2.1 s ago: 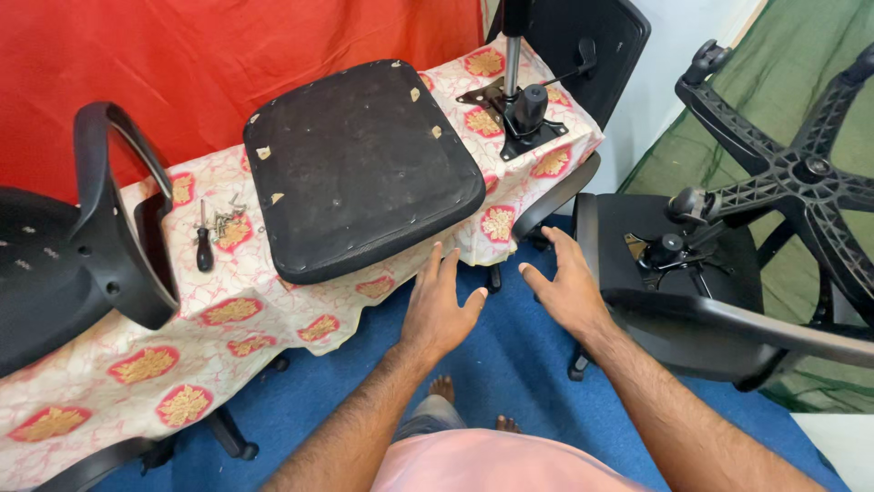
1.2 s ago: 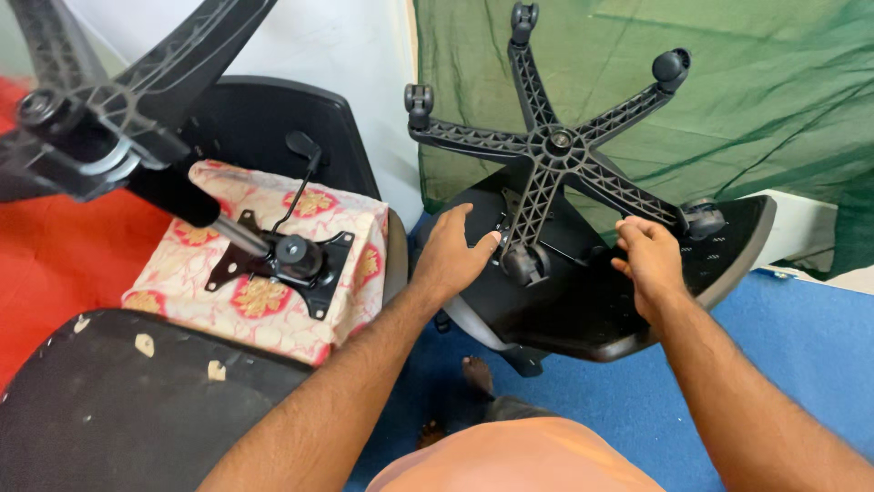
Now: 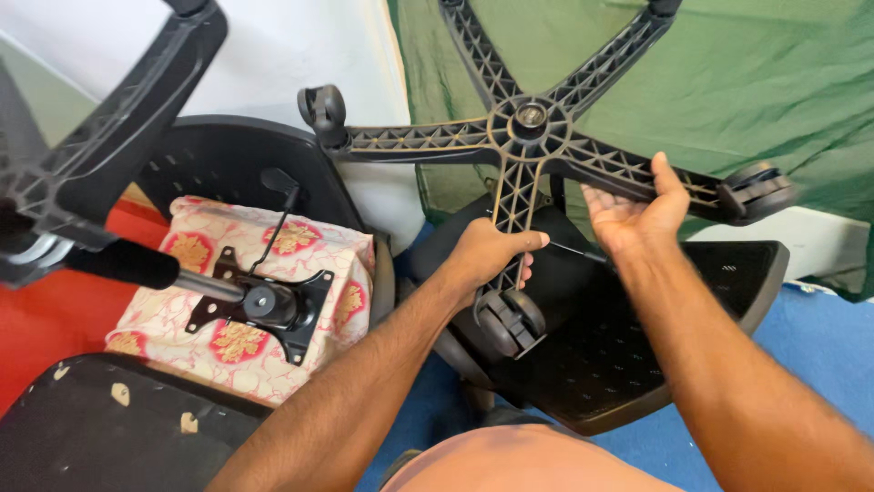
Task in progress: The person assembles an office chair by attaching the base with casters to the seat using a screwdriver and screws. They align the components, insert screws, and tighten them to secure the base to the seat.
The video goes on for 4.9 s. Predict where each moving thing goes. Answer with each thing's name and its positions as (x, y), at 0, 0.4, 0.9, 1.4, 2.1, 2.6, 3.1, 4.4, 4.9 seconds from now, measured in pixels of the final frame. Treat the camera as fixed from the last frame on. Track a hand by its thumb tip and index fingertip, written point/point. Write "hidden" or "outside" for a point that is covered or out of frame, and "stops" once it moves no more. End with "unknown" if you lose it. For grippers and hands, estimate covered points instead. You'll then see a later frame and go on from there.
black five-star chair base with casters, gas lift and mounting plate: (530, 134) (557, 26) (625, 122) (339, 311) outside outside outside (16, 440) (4, 446)
left hand: (545, 240)/(530, 256) (602, 228)/(595, 243) unknown
right hand: (665, 154)/(628, 149) outside (577, 242)/(608, 187) (294, 428)/(333, 431) outside outside outside outside/(242, 490) outside

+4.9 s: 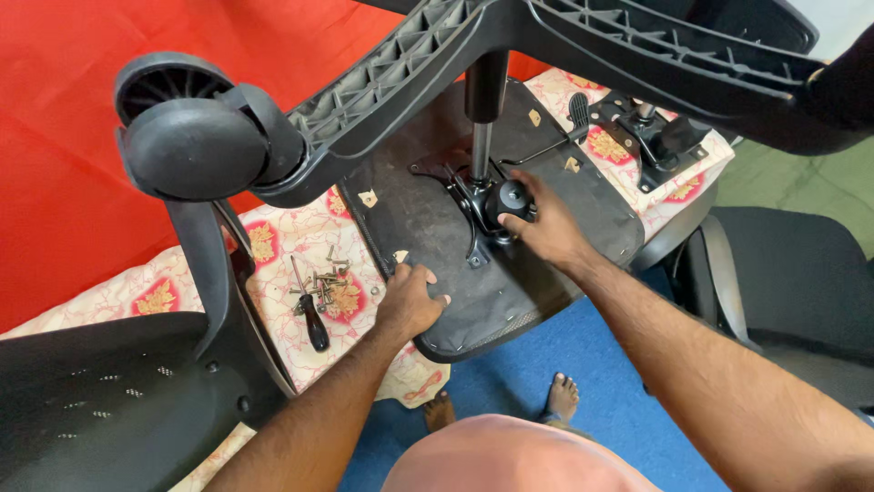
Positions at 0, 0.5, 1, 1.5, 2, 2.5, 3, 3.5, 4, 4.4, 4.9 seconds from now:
black five-star chair base with casters, gas lift and mounting plate: (488, 75) (482, 77) (475, 75) (484, 79) (482, 81) (478, 85) (470, 77) (469, 79) (472, 84) stops
left hand: (447, 303)/(430, 280) (467, 279)/(445, 253) (472, 276)/(462, 244) (474, 277)/(466, 246) (474, 276)/(468, 247) (474, 277)/(468, 249) (472, 276)/(462, 251) (473, 271)/(459, 252) stops
right hand: (506, 223)/(522, 177) (506, 220)/(516, 176) (502, 218)/(514, 174) (507, 220)/(515, 176) (508, 222)/(513, 181) (511, 223)/(512, 184) (567, 246)/(565, 219) (557, 259)/(555, 217) stops

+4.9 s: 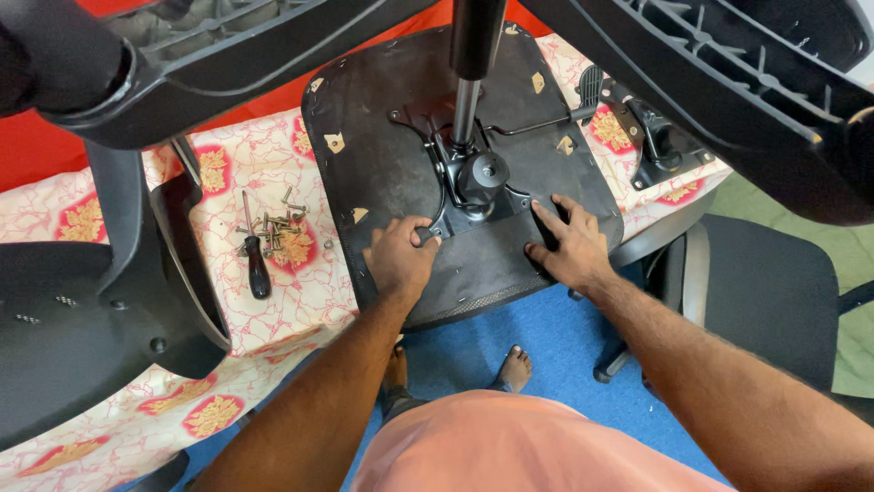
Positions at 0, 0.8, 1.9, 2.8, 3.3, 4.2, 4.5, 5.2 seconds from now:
black five-star chair base with casters, gas lift and mounting plate: (475, 36) (478, 28) (473, 5) (452, 34) (457, 37) (468, 9) (478, 14) (485, 34)
right hand: (529, 254)/(536, 204) (530, 255)/(536, 205) (538, 241)/(542, 198) (549, 209)/(551, 192) (543, 220)/(543, 195) (541, 217)/(537, 192) stops

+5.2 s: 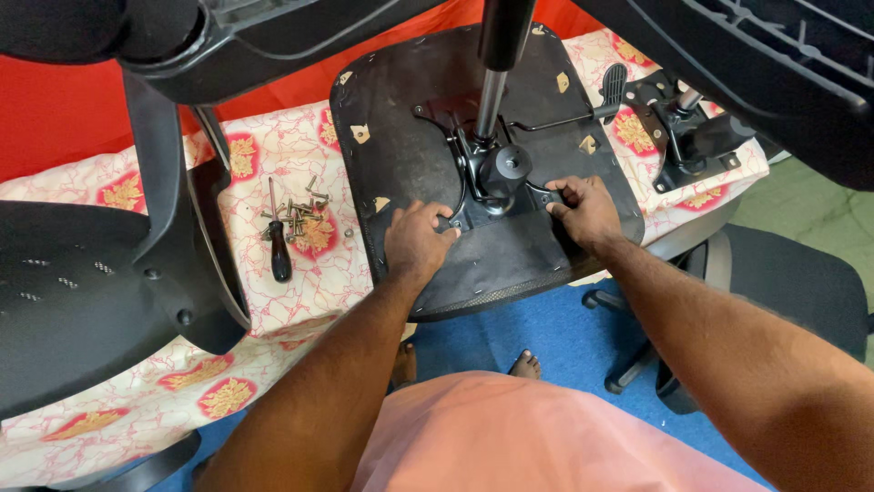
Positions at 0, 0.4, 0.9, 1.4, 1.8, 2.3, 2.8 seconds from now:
black five-star chair base with casters, gas lift and mounting plate: (505, 30) (502, 30) (502, 32) (503, 27) (500, 25) (526, 17) (526, 17)
left hand: (457, 237)/(449, 216) (456, 237)/(448, 214) (458, 237)/(449, 216) (458, 238)/(449, 217) (456, 238)/(447, 218) (337, 240)/(312, 230) (305, 260)/(284, 259)
right hand: (549, 209)/(550, 188) (547, 209)/(549, 188) (547, 209)/(549, 190) (547, 209)/(549, 190) (547, 210)/(549, 190) (517, 242)/(513, 231) (375, 262)/(368, 253)

